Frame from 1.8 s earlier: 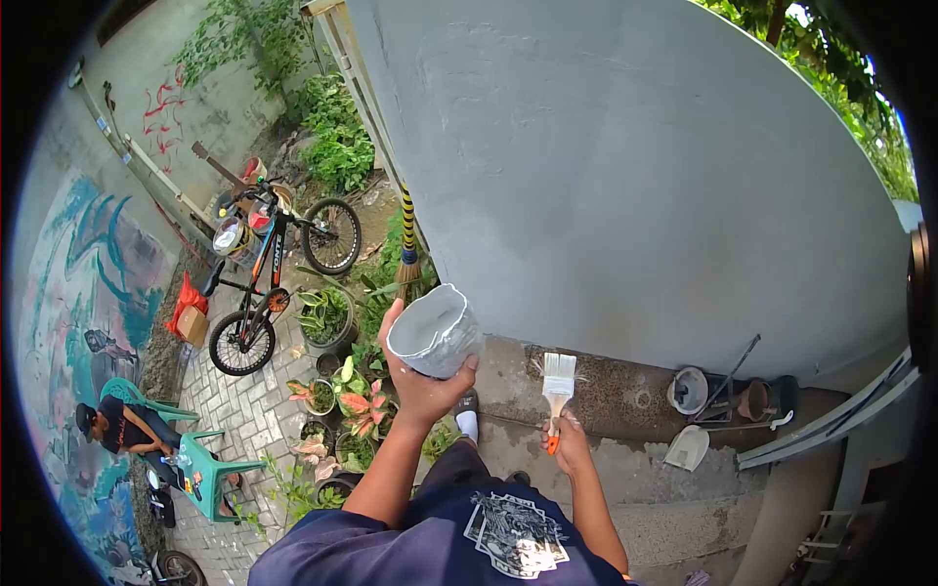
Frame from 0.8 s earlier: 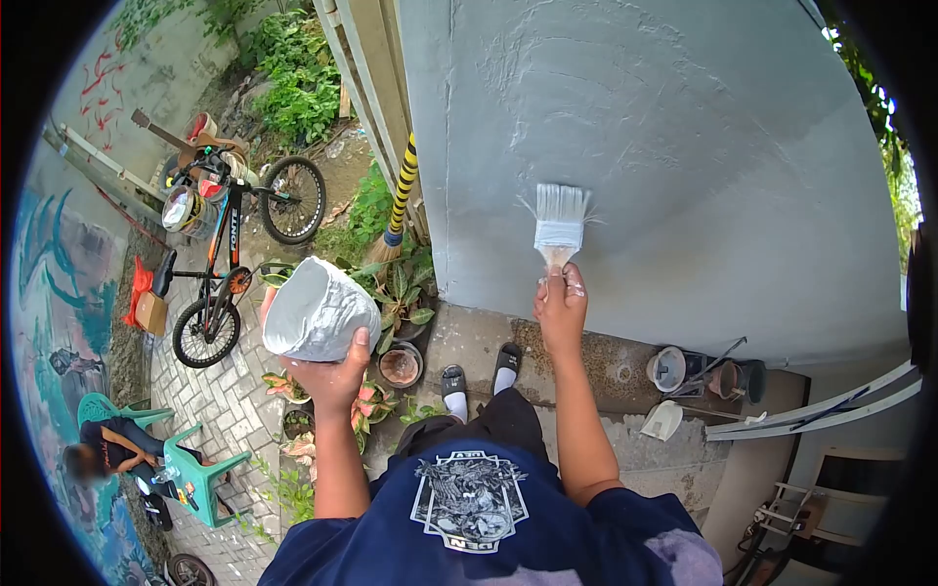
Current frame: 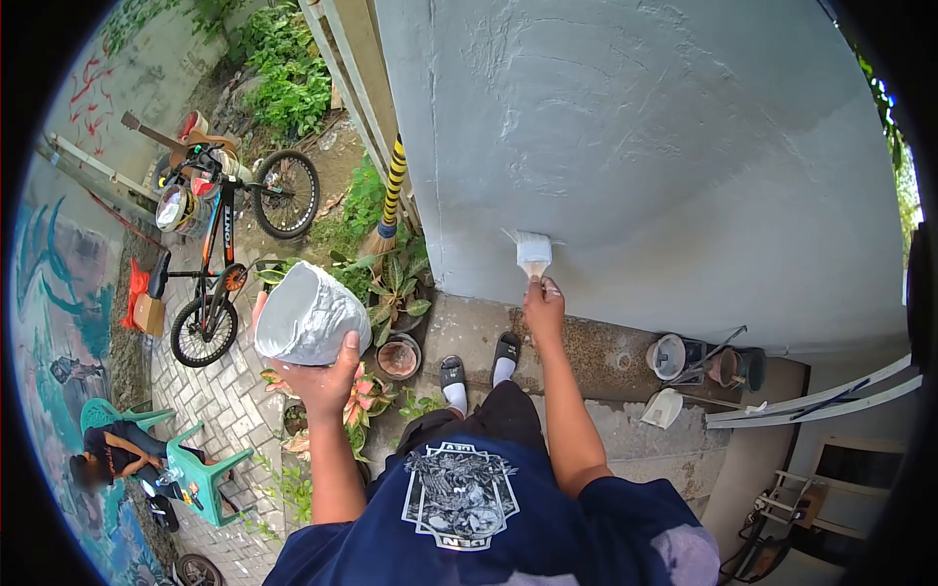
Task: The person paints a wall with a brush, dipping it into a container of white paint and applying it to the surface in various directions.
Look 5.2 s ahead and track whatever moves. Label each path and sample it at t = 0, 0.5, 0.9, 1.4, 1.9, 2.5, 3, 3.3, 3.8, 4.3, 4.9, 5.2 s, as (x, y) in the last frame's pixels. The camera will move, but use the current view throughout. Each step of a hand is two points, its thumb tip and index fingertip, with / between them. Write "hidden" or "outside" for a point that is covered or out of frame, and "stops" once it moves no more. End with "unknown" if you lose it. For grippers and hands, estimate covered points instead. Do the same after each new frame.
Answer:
white paint container: (311, 316) (323, 320) (307, 342) (321, 321) (307, 344) (321, 326) (306, 343) (298, 351) (297, 351) (301, 356) (306, 343) (302, 345)
paintbrush with orange-tipped handle: (535, 265) (514, 248) (502, 288) (584, 231) (492, 287) (539, 202) (474, 275) (479, 262) (518, 218) (486, 270) (515, 206) (483, 278)
left hand: (351, 334)/(266, 298) (367, 338)/(274, 298) (349, 358)/(258, 324) (364, 343)/(272, 299) (351, 360)/(257, 325) (370, 348)/(273, 299) (354, 364)/(259, 319) (346, 371)/(249, 327) (344, 369)/(254, 327) (348, 376)/(256, 330) (354, 363)/(260, 313) (353, 364)/(256, 319)
right hand: (533, 278)/(529, 287) (509, 262)/(508, 266) (498, 293)/(494, 303) (572, 252)/(562, 260) (488, 291)/(483, 306) (526, 227)/(514, 247) (473, 276)/(472, 288) (476, 266)/(472, 281) (514, 235)/(504, 247) (484, 274)/(480, 288) (508, 222)/(494, 239) (483, 279)/(478, 294)

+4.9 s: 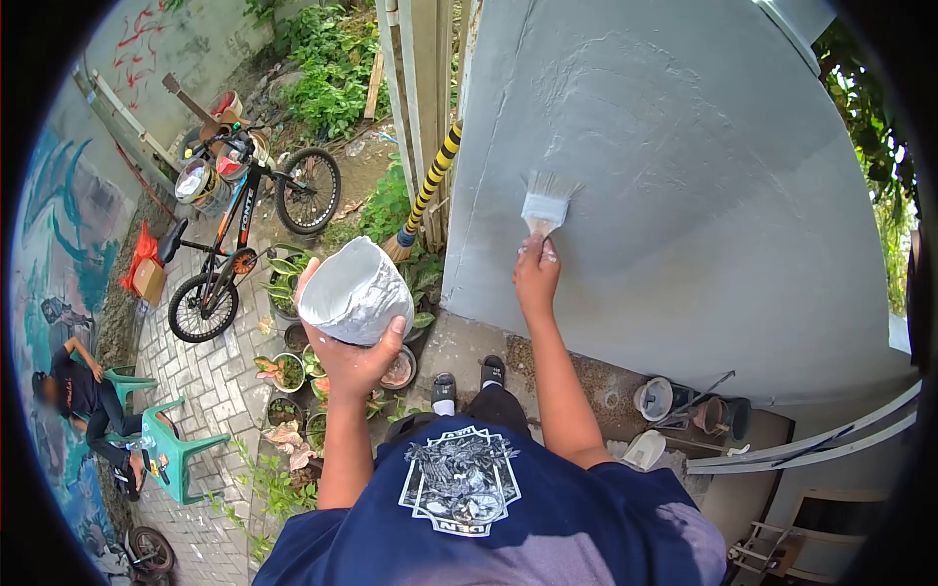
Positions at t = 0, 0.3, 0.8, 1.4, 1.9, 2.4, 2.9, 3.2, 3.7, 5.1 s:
white paint container: (356, 294) (351, 296) (351, 291) (329, 306) (332, 286) (326, 282) (327, 283) (341, 272) (298, 301) (316, 282)
paintbrush with orange-tipped handle: (542, 221) (497, 291) (577, 191) (485, 293) (580, 193) (484, 262) (504, 257) (529, 217) (477, 282) (522, 169)
left hand: (399, 319)/(316, 260) (396, 321)/(311, 265) (396, 317)/(309, 262) (375, 325)/(289, 278) (381, 309)/(292, 257) (374, 304)/(285, 255) (375, 304)/(286, 255) (390, 297)/(301, 239) (345, 318)/(258, 274) (361, 301)/(276, 253)
right hand: (535, 234)/(520, 248) (497, 291)/(490, 305) (562, 217)/(542, 231) (483, 294)/(475, 310) (579, 214)/(558, 232) (480, 273)/(479, 279) (509, 266)/(503, 289) (529, 233)/(513, 251) (479, 286)/(476, 306) (518, 189)/(502, 212)

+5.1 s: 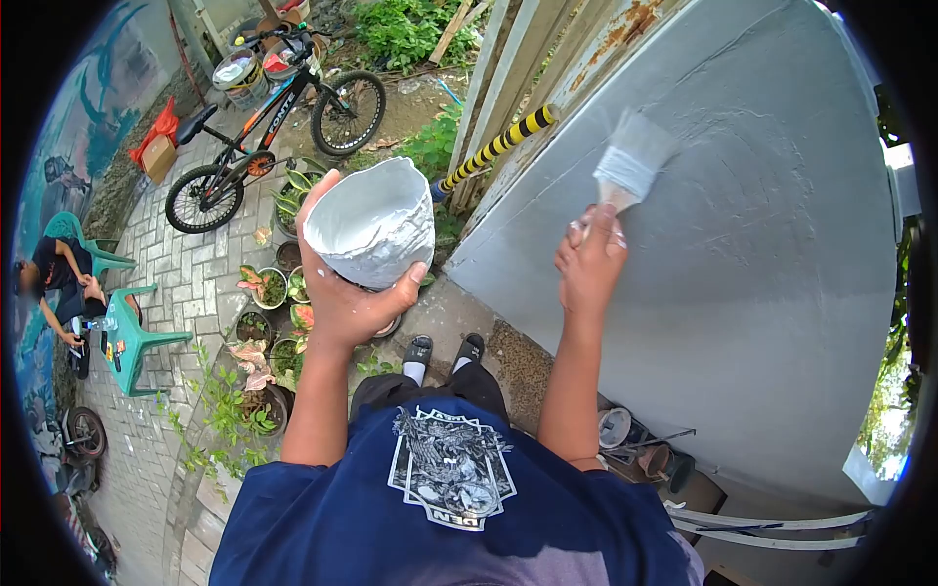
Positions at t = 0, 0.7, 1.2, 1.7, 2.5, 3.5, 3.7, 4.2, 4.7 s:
white paint container: (371, 226) (302, 233) (310, 230) (308, 238) (290, 249) (298, 243) (306, 236) (299, 236) (279, 236)
paintbrush with orange-tipped handle: (620, 186) (563, 221) (493, 234) (564, 217) (506, 235) (510, 231) (568, 197) (480, 251) (573, 191)
left hand: (417, 264)/(332, 175) (351, 262)/(264, 195) (361, 263)/(276, 194) (357, 267)/(274, 197) (339, 278)/(258, 218) (344, 270)/(267, 210) (352, 265)/(274, 201) (348, 264)/(268, 202) (327, 263)/(248, 207)
right hand: (609, 204)/(583, 219) (566, 235)/(549, 250) (492, 241)/(482, 256) (563, 236)/(543, 247) (510, 238)/(497, 254) (508, 240)/(499, 254) (558, 217)/(540, 233) (477, 253)/(468, 266) (562, 213)/(536, 224)

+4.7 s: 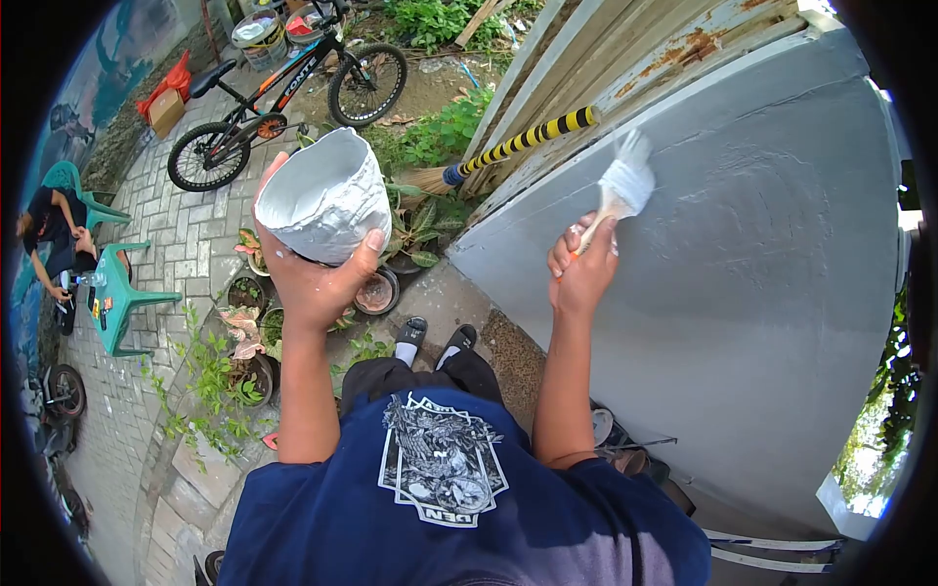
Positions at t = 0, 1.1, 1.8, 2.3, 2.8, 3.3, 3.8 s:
white paint container: (324, 198) (316, 214) (314, 212) (326, 209) (342, 195) (377, 206) (432, 203)
paintbrush with orange-tipped handle: (620, 196) (697, 196) (624, 197) (509, 231) (637, 157) (521, 252) (782, 235)
left hand: (377, 234)/(289, 160) (371, 251)/(279, 174) (371, 249)/(279, 168) (386, 250)/(290, 160) (394, 238)/(302, 150) (426, 251)/(341, 148) (475, 255)/(398, 142)
right hand: (606, 216)/(579, 222) (680, 213)/(649, 213) (620, 214)/(594, 221) (509, 232)/(497, 242) (624, 182)/(597, 190) (523, 257)/(511, 271) (770, 257)/(740, 252)

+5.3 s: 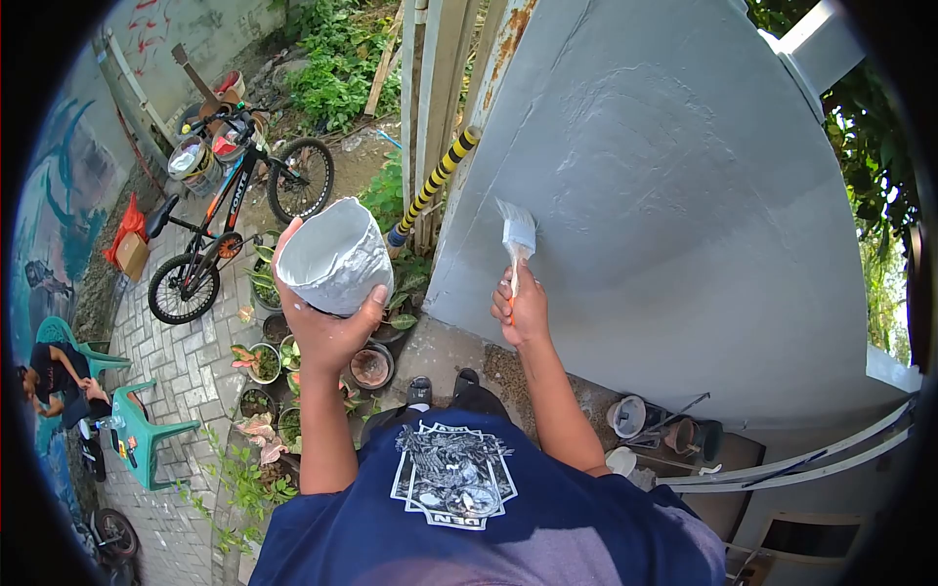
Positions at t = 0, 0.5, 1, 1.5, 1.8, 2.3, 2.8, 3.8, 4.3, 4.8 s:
white paint container: (336, 258) (334, 258) (323, 264) (311, 270) (311, 265) (306, 276) (310, 288) (558, 438) (629, 539) (625, 561)
paintbrush with orange-tipped handle: (517, 249) (507, 248) (522, 245) (507, 257) (588, 203) (472, 275) (650, 178) (580, 397) (636, 499) (642, 529)
right hand: (522, 260)/(507, 274) (510, 256)/(497, 272) (530, 252)/(518, 269) (514, 264)/(504, 279) (580, 229)/(555, 244) (474, 281)/(468, 296) (639, 206)/(614, 219) (577, 398)/(563, 406) (630, 518)/(614, 510) (634, 543)/(620, 534)

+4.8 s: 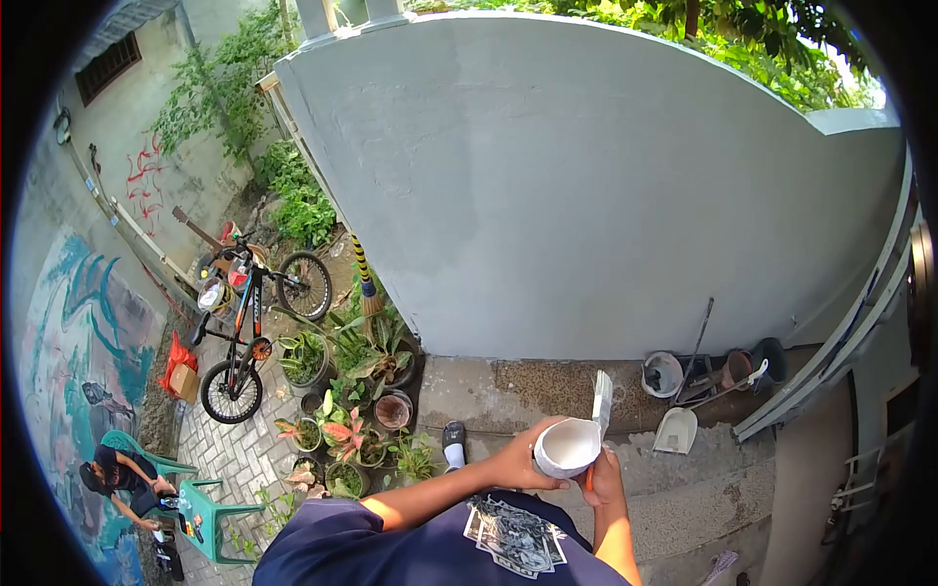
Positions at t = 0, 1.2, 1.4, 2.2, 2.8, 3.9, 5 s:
white paint container: (567, 448) (557, 416) (580, 420) (609, 429) (613, 427) (620, 421) (531, 374)
paintbrush with orange-tipped handle: (601, 418) (712, 417) (704, 460) (680, 458) (681, 459) (666, 461) (680, 347)
left hand: (563, 486)/(572, 420) (562, 460)/(549, 383) (588, 465)/(579, 385) (608, 470)/(606, 392) (611, 467)/(609, 391) (622, 462)/(626, 385) (547, 418)/(521, 344)
right hand: (595, 437)/(578, 434) (779, 464)/(785, 417) (739, 524)/(758, 471) (672, 498)/(683, 480) (676, 499)/(685, 484) (661, 502)/(665, 511) (724, 394)/(735, 376)

